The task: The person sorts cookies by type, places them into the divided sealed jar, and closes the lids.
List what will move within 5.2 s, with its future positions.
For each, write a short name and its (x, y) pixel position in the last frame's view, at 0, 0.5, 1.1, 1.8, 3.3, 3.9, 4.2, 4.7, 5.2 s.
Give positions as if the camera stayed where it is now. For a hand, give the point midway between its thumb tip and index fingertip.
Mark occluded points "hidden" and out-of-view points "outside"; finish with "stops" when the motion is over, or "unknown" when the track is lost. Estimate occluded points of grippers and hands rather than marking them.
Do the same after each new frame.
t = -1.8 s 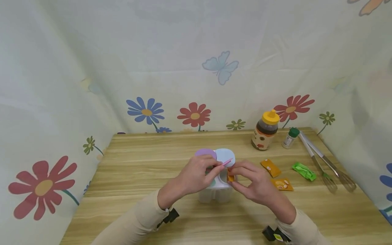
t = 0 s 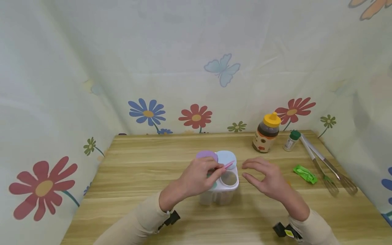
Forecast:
orange cookie packet: (282, 188) (282, 188) (282, 188) (282, 188) (278, 186) (278, 183) (276, 180) (274, 177) (274, 175)
right hand: (238, 171) (251, 163) (259, 166) (266, 176) (268, 185) (268, 183) (267, 180) (267, 177) (266, 173)

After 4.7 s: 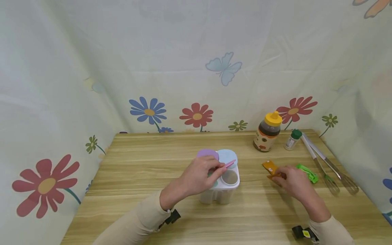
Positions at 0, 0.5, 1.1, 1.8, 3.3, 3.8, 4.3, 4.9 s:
orange cookie packet: (275, 177) (274, 175) (273, 173) (269, 170) (262, 167) (260, 167) (254, 167) (247, 169)
right hand: (268, 177) (267, 172) (266, 169) (263, 165) (258, 165) (256, 165) (252, 164) (246, 166)

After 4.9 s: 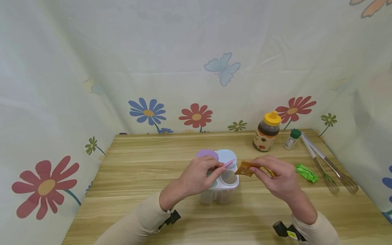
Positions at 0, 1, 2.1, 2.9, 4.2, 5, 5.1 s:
orange cookie packet: (246, 169) (234, 172) (228, 176) (226, 179) hidden hidden hidden
right hand: (245, 165) (233, 169) (225, 177) (225, 179) (230, 176) (243, 168) (244, 167)

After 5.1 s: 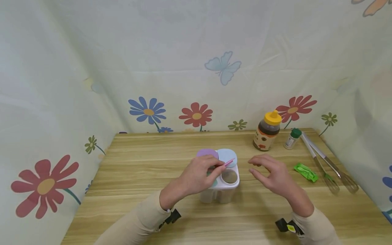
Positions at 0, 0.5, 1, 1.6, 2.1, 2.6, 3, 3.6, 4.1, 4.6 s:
right hand: (244, 167) (252, 163) (257, 162) (263, 160) (267, 163) stops

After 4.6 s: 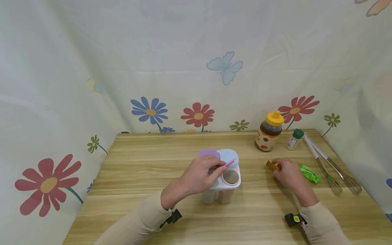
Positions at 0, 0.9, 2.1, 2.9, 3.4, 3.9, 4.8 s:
orange cookie packet: (273, 167) (268, 164) (260, 162) (251, 161) (245, 163) (240, 163) (232, 170)
right hand: (268, 166) (264, 161) (256, 157) (249, 157) (241, 160) (237, 161) (229, 166)

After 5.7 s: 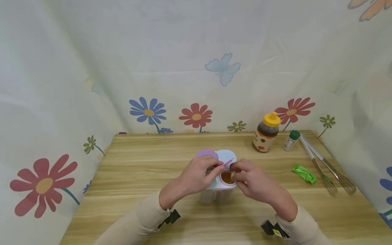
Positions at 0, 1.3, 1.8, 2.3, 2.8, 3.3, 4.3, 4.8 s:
left hand: (220, 167) (223, 174) (226, 179) (226, 181) (223, 180) (220, 181) (202, 168) (202, 169)
right hand: (228, 177) (232, 168) (230, 168) (229, 170) (228, 170) (227, 171) (224, 169) (225, 167)

